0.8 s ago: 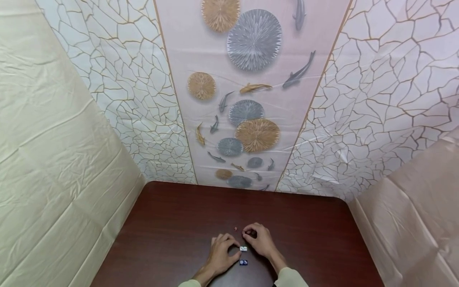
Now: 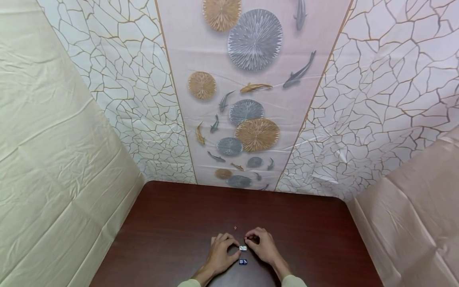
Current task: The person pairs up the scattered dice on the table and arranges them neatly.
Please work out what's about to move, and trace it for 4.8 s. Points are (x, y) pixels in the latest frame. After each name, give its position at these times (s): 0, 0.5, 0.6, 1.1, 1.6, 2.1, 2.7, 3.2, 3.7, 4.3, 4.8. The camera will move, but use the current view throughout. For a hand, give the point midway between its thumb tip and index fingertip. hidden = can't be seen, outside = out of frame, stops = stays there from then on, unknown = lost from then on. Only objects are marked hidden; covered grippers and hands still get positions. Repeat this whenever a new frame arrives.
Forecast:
left hand: (245, 247) (245, 247) (245, 247) (244, 247) (244, 247) (241, 242) (238, 232) (239, 228) stops

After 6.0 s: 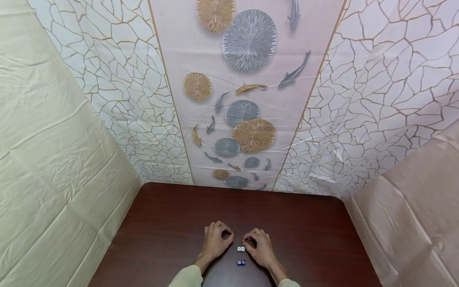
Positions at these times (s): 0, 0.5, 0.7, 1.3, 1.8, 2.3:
small red die: (232, 234) (235, 239) (236, 239) stops
left hand: (237, 233) (240, 239) (240, 239) (243, 239) stops

